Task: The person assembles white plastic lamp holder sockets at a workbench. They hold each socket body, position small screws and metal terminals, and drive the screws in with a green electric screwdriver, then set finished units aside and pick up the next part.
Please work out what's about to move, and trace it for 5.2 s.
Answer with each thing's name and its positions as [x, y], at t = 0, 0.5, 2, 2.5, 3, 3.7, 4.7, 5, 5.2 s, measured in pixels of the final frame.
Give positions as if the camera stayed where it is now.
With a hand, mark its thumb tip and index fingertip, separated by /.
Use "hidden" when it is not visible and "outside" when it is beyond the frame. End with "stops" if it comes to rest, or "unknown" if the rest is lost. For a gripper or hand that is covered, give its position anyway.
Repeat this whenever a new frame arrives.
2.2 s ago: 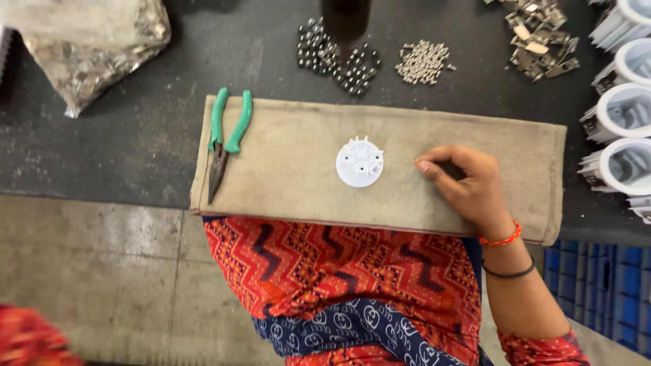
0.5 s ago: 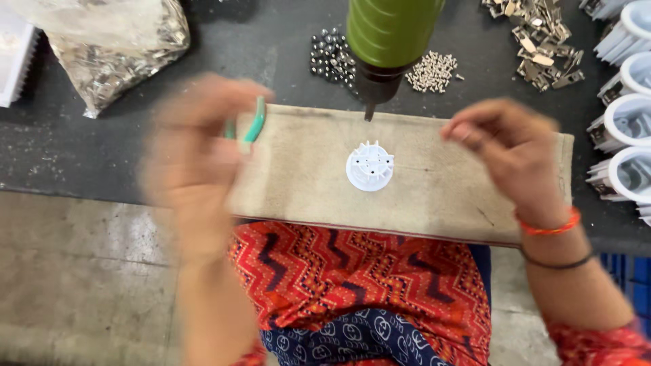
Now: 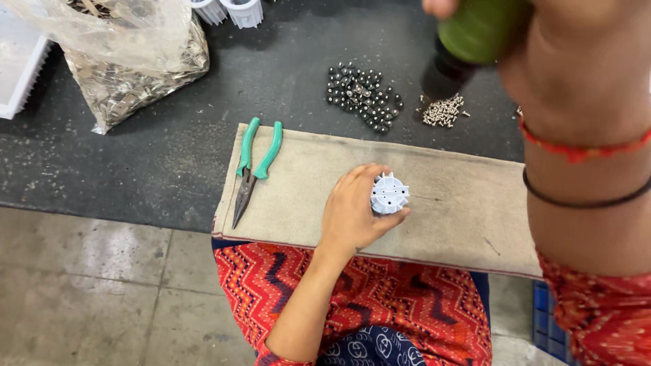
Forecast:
green electric screwdriver: [476, 33] [561, 116] [531, 108] [550, 52] [620, 21] [605, 42] [602, 78] [591, 84] [582, 100]
small black terminal with screws: hidden hidden hidden hidden hidden [319, 99] [404, 188] stops
left hand: [406, 210]/[386, 170] [411, 209]/[390, 171] [416, 210]/[395, 171] [419, 211]/[399, 167] [329, 98]/[331, 91] [322, 101]/[318, 97] [399, 197]/[398, 185] [394, 203]/[399, 188] [395, 199]/[399, 191]
right hand: outside [489, 133]/[504, 116] [431, 150]/[454, 132] [445, 137]/[457, 102] [513, 112]/[512, 63] [513, 114]/[519, 67] [512, 140]/[517, 94] [499, 144]/[504, 103] [497, 151]/[499, 109]

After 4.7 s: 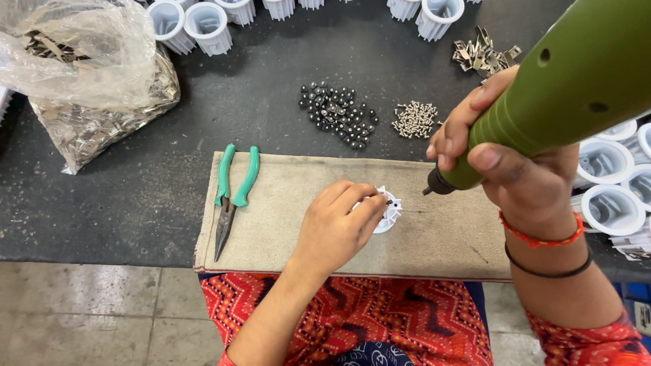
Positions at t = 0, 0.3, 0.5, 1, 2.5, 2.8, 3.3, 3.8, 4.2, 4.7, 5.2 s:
green electric screwdriver: [559, 91] [551, 97] [544, 113] [533, 133] [522, 136] [515, 140] [512, 137] [521, 123] [523, 60] [565, 61] [548, 67]
small black terminal with screws: [388, 202] [389, 205] [390, 204] [391, 204] [392, 199] [392, 200] [394, 200] [396, 198] [390, 190] [379, 189] [383, 205]
left hand: [383, 211]/[382, 199] [379, 218]/[383, 203] [380, 213]/[384, 204] [383, 212]/[383, 204] [405, 225]/[386, 189] [405, 225]/[381, 182] [408, 225]/[379, 181] [409, 225]/[379, 179] [404, 216]/[375, 178] [399, 216]/[365, 180] [401, 226]/[373, 185]
right hand: [483, 154]/[483, 107] [470, 159]/[472, 116] [469, 166]/[468, 122] [459, 178]/[461, 136] [480, 156]/[484, 123] [476, 159]/[481, 124] [466, 161]/[476, 130] [450, 161]/[459, 130] [478, 119]/[467, 85] [532, 130]/[492, 73] [501, 106]/[441, 37]

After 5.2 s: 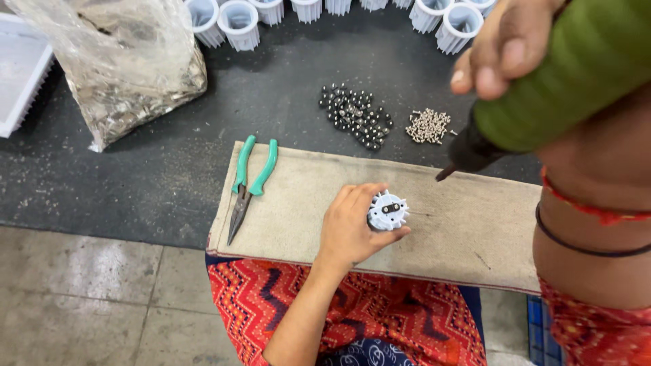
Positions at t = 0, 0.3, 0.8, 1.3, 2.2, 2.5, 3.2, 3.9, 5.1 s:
green electric screwdriver: [565, 76] outside [604, 8] [634, 15] outside outside [631, 84] [567, 138] [548, 157]
left hand: [406, 230]/[382, 187] [402, 229]/[380, 186] [401, 228]/[378, 185] [401, 228]/[379, 183] [396, 228]/[387, 199] [396, 229]/[387, 200] [401, 229]/[388, 196] [406, 231]/[390, 192] [408, 232]/[393, 192]
right hand: [523, 105]/[467, 46] outside [527, 94]/outside [555, 41]/outside [606, 77]/outside [639, 78]/outside outside/[564, 53] [596, 204]/[511, 117] [612, 229]/[513, 118]

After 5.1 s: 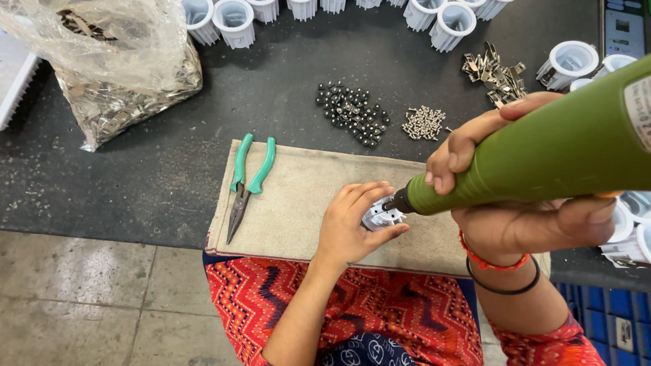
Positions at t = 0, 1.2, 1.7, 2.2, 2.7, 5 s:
green electric screwdriver: [544, 150] [547, 163] [550, 166] [549, 147] [550, 174] [496, 80]
small black terminal with screws: [390, 205] [393, 208] [395, 209] [393, 208] [393, 207] [275, 126]
left hand: [406, 227]/[390, 189] [406, 233]/[395, 190] [405, 234]/[396, 191] [405, 232]/[397, 191] [406, 232]/[397, 191] outside
right hand: [608, 218]/[509, 114] [637, 244]/[517, 123] [650, 230]/[540, 131] outside/[527, 121] outside/[532, 138] [430, 200]/[432, 187]

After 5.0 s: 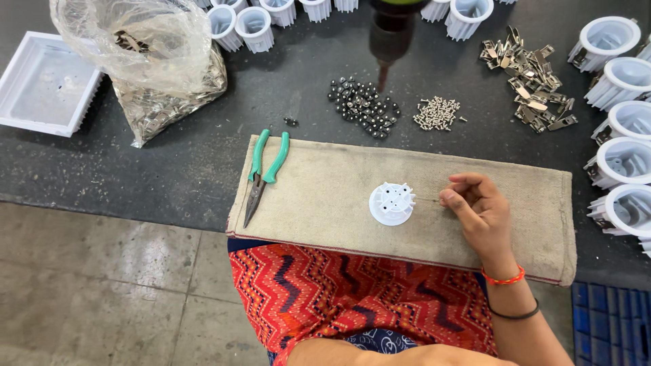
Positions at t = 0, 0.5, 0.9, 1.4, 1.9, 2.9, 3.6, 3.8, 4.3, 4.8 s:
small black terminal with screws: hidden hidden hidden hidden hidden hidden [346, 144] [378, 192] [378, 185] [378, 179]
left hand: outside outside outside [404, 227]/[379, 185] [392, 226]/[397, 181] [330, 86]/[328, 84] [349, 147]/[346, 135] [375, 196]/[374, 184] [378, 192]/[373, 183] [376, 185]/[372, 176]
right hand: [450, 194]/[453, 180] [449, 194]/[452, 180] [448, 194]/[452, 180] [443, 196]/[438, 182] [411, 214]/[402, 193] [408, 213]/[401, 199] [410, 216]/[403, 201] [408, 219]/[402, 203] [400, 216]/[399, 185] [406, 214]/[406, 182]

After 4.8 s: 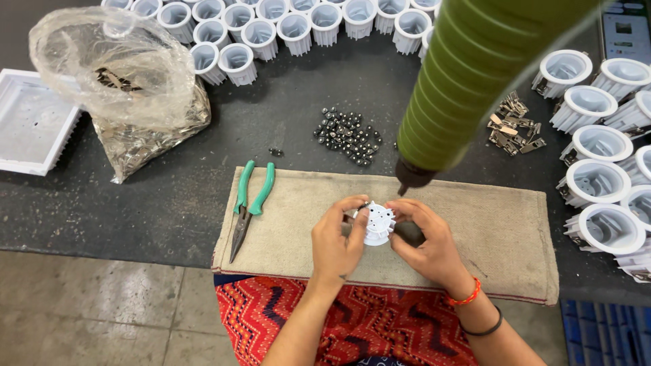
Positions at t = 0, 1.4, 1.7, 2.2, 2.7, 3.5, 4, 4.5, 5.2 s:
green electric screwdriver: [470, 76] [533, 117] [521, 131] [510, 127] [512, 125] [467, 110] [453, 85] [600, 78] [569, 96]
small black terminal with screws: [364, 204] [392, 198] [389, 197] [386, 199] [365, 185] [363, 183] [362, 183] [363, 182] [357, 183]
left hand: [363, 211]/[359, 202] [389, 199]/[390, 194] [386, 200]/[391, 196] [382, 201]/[385, 196] [364, 191]/[364, 180] [363, 187]/[366, 179] [363, 185]/[365, 177] [362, 186]/[364, 177] [359, 189]/[361, 180]
right hand: [394, 237]/[392, 206] [425, 178]/[439, 149] [412, 191]/[426, 160] [401, 188]/[414, 154] [395, 192]/[410, 161] [382, 185]/[390, 149] [381, 179]/[401, 129] [556, 122]/[578, 52] [647, 150]/[524, 80]

